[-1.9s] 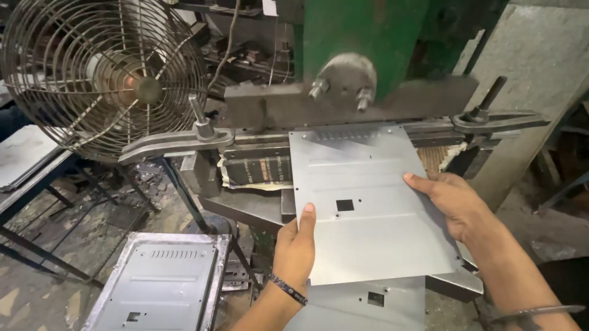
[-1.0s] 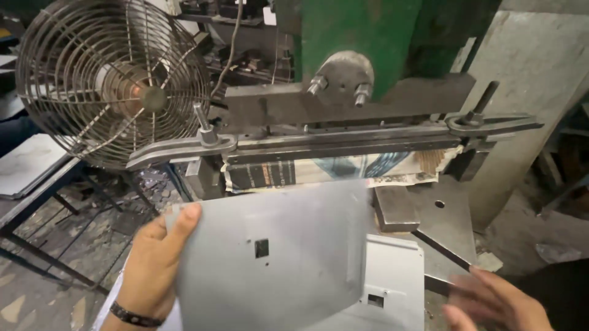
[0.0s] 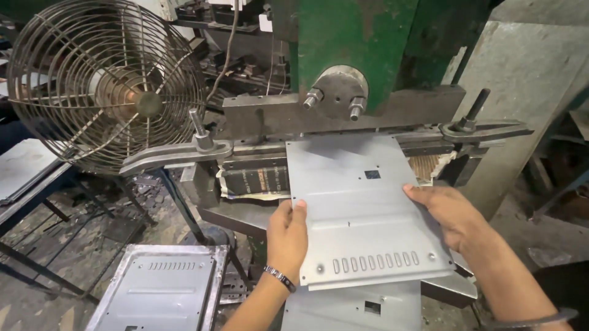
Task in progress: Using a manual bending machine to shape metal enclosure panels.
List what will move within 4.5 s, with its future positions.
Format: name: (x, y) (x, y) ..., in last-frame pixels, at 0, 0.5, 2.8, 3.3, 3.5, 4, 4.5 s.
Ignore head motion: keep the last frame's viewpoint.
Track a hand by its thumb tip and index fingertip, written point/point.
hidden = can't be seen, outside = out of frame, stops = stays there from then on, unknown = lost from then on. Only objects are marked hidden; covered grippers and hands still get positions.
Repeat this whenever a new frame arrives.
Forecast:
grey vented metal panel: (364, 207) (363, 206) (354, 304) stops
grey vented metal panel: (158, 305) (158, 305) (168, 310) outside outside (324, 255) (366, 212)
left hand: (301, 203)/(306, 211) (300, 202)/(310, 205) (139, 262)/(127, 267) outside unknown

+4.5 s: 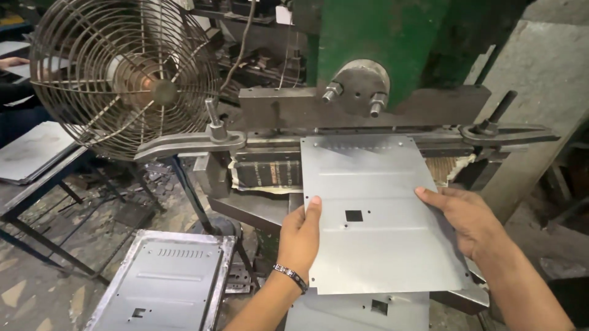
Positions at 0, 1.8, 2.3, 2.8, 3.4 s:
grey vented metal panel: (377, 211) (382, 213) (304, 287) (318, 283) (376, 209)
left hand: (316, 199)/(327, 220) (311, 208)/(324, 213) (218, 234)/(232, 235) (292, 236)/(270, 208) (315, 171)/(323, 182)

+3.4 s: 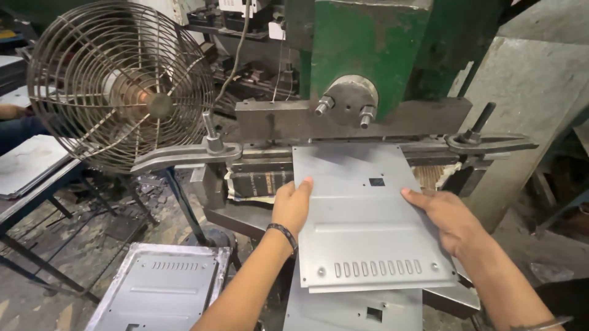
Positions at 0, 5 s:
grey vented metal panel: (368, 213) (357, 323)
grey vented metal panel: (161, 302) (153, 328)
left hand: (309, 178)/(316, 188) outside
right hand: (406, 193)/(401, 204) (359, 296)/(357, 285)

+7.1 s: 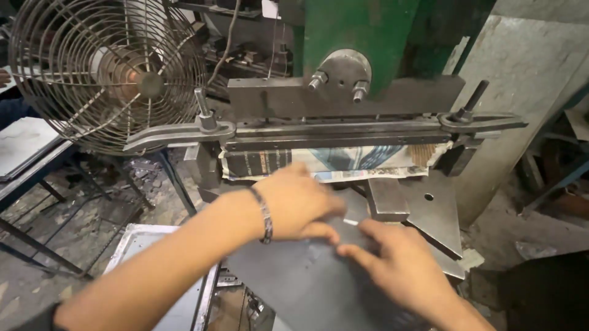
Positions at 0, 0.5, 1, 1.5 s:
grey vented metal panel: (318, 276) (356, 195) stops
left hand: (332, 235)/(336, 202) (297, 159)/(308, 167) (297, 157)/(309, 165) (297, 163)/(307, 169)
right hand: (345, 254)/(363, 240) (395, 174)/(394, 183) (391, 172)/(391, 182) (399, 175)/(397, 184)

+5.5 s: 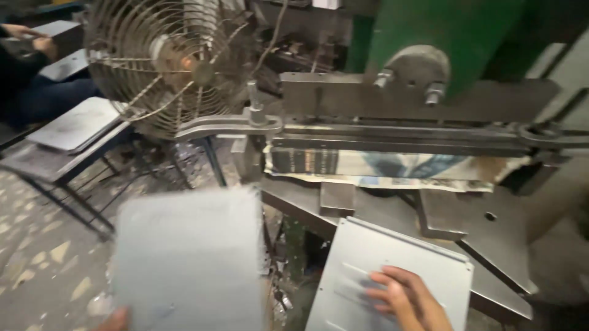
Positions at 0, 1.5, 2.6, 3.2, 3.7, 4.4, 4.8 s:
grey vented metal panel: (189, 276) (350, 255) (415, 197) (413, 201) (389, 280) (389, 297) (390, 298)
left hand: (139, 300)/(156, 289) (276, 263)/(283, 253) (360, 192)/(362, 197) (357, 192)/(360, 190) (326, 276)/(309, 245) (325, 270)/(328, 264) (327, 268)/(326, 272)
right hand: (401, 282)/(395, 269) (433, 286)/(436, 301) (474, 196)/(463, 204) (474, 197)/(464, 205) (443, 316)/(489, 299) (426, 327)/(450, 322) (427, 327)/(430, 321)

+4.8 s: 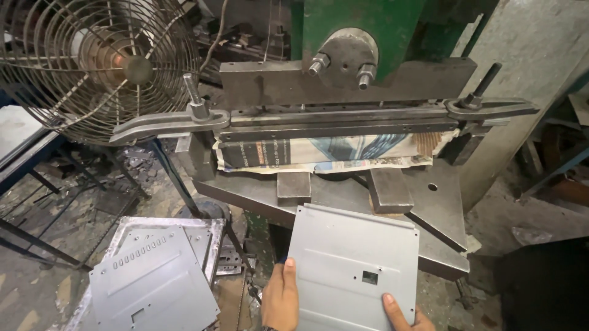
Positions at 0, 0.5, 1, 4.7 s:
grey vented metal panel: (153, 289) (153, 289) (153, 289) outside
left hand: (287, 261)/(289, 264) (288, 229)/(279, 222) (307, 225)/(294, 218) outside
right hand: (388, 298)/(391, 292) (407, 263)/(432, 251) (389, 231)/(414, 227) (403, 292)/(404, 277)

